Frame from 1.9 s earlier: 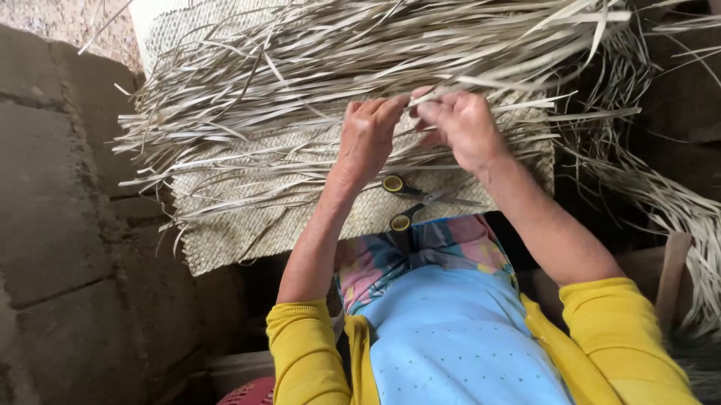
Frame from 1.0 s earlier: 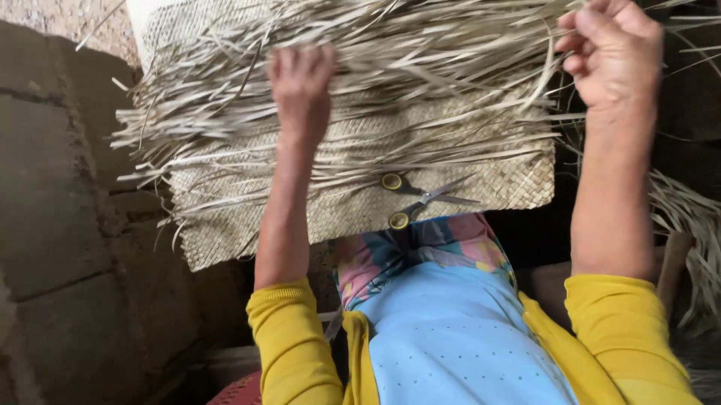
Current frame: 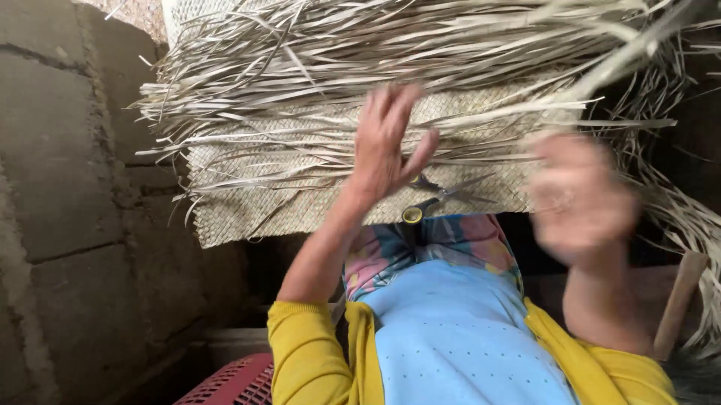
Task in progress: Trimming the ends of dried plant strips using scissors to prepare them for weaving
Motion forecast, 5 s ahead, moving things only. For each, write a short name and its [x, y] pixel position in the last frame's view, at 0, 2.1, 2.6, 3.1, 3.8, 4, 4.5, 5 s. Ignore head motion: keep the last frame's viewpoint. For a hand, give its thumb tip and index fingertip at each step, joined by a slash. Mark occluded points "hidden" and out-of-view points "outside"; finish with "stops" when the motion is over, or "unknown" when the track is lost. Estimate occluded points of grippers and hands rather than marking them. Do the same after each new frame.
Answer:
dried plant strips: [591, 84] hidden [539, 207] [427, 190] [452, 229] [450, 230] [456, 244] [400, 196]
left hand: [435, 135]/[426, 86] [332, 48]/[347, 42] [399, 78]/[398, 80] [383, 133]/[400, 139] [458, 206]/[467, 200] [454, 207]/[461, 201] [469, 235]/[469, 238] [332, 169]/[341, 169]

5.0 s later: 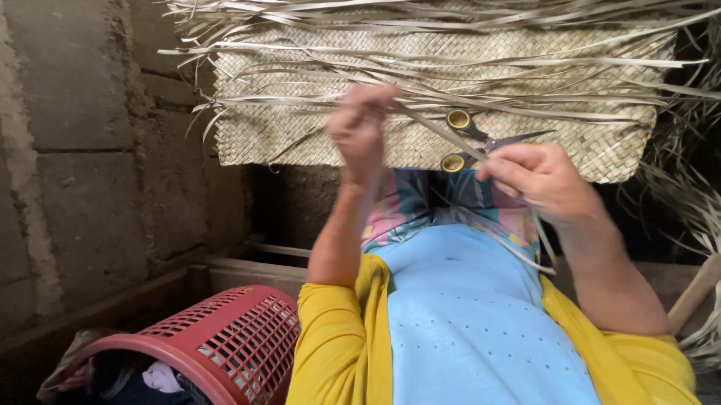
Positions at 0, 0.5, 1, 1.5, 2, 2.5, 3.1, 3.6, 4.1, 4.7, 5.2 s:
black and yellow scissors: [488, 145] [488, 145] [488, 145] [488, 145] [488, 145] [493, 141] [493, 129] [480, 130] [492, 199] [487, 196] [485, 177]
dried plant strips: [451, 137] [467, 149] [427, 118] [421, 145] [385, 142] [361, 129] [348, 133] [346, 120] [345, 118] [346, 110] [346, 109]
left hand: [384, 95]/[395, 95] [471, 130]/[464, 116] [352, 59]/[340, 92] [395, 98]/[421, 75] [484, 162]/[486, 158] [452, 157]/[464, 130] [450, 151]/[468, 127] [467, 189]/[475, 154] [471, 251]/[478, 235] [467, 247]/[480, 227] [471, 226]/[479, 218]
right hand: [486, 165]/[478, 178] [473, 162]/[480, 180] [529, 167]/[524, 179] [509, 172]/[505, 176] [486, 156]/[490, 150] [497, 188]/[488, 195] [492, 182]/[487, 178] [500, 161]/[488, 146] [494, 156]/[485, 138] [495, 153]/[485, 138] [479, 177]/[470, 152]

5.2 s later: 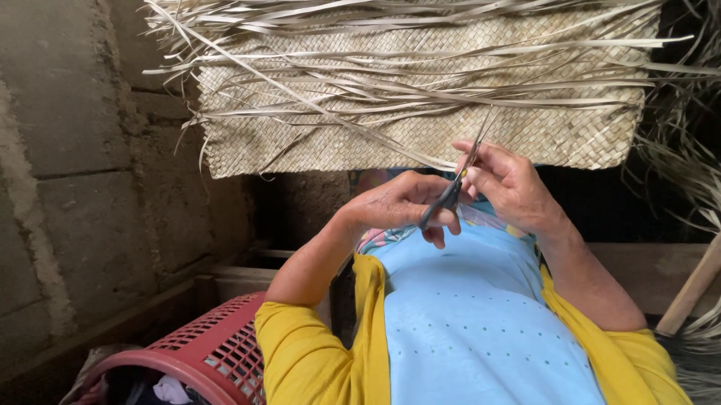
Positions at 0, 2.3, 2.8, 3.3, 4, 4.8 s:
black and yellow scissors: [463, 174] [503, 141] stops
dried plant strips: [327, 114] [394, 63] hidden hidden hidden hidden
dried plant strips: hidden hidden hidden hidden outside [609, 15]
left hand: [455, 224]/[466, 215] [331, 34]/[341, 25] unknown

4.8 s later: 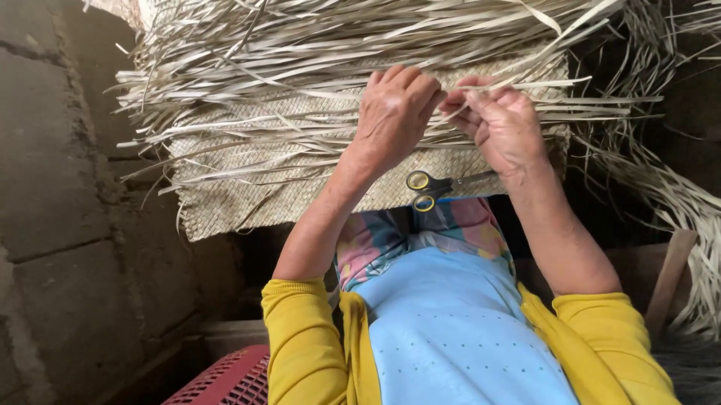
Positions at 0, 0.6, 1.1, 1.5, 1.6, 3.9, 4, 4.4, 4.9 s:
dried plant strips: [513, 77] [505, 73] [479, 48] [471, 58] [470, 68] [463, 116] [464, 122] [464, 135] [457, 198]
left hand: [446, 93]/[429, 101] [439, 108]/[436, 83] [417, 46]/[419, 42] [398, 52]/[398, 60] [394, 58]/[399, 66] unknown
right hand: [466, 91]/[460, 86] [457, 79]/[449, 67] [480, 67]/[459, 75] [482, 34]/[479, 34] [498, 40]/[484, 40] [595, 223]/[598, 224] unknown

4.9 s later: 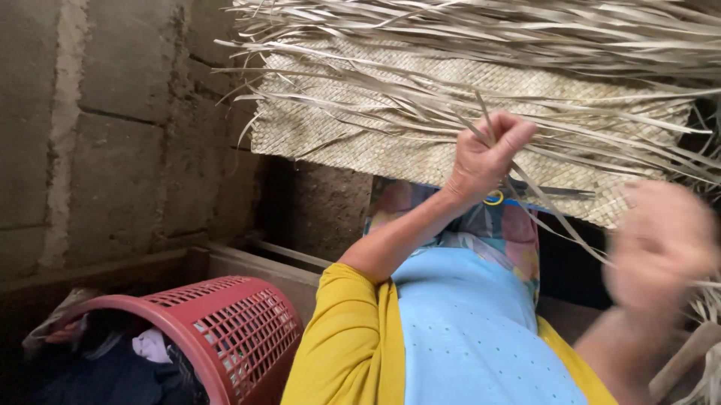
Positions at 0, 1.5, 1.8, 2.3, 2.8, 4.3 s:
black and yellow scissors: [527, 188] [527, 188] [527, 188] [527, 188] [527, 188] [518, 236]
dried plant strips: [546, 202] [428, 190] [439, 233] [414, 201] [397, 212] [382, 208]
left hand: [530, 128]/[529, 138] [133, 82]/[155, 78] [449, 156]/[480, 139] [516, 229]/[518, 224] [516, 219]/[512, 210] [499, 270]/[512, 271]
right hand: [645, 208]/[626, 193] [694, 203]/[680, 262] [514, 240]/[519, 256] [542, 235]/[524, 228] [551, 222]/[541, 218] [549, 209]/[546, 211]

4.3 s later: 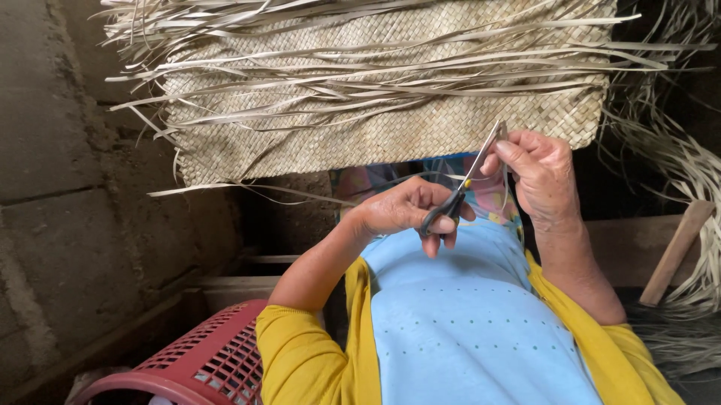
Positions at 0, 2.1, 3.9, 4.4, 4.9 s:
black and yellow scissors: [466, 185] [471, 116] stops
dried plant strips: [327, 199] [375, 62] hidden hidden hidden
left hand: [453, 229]/[469, 224] [231, 66]/[242, 44] [355, 100]/[340, 88] [356, 102]/[339, 90] [340, 101]/[326, 83]

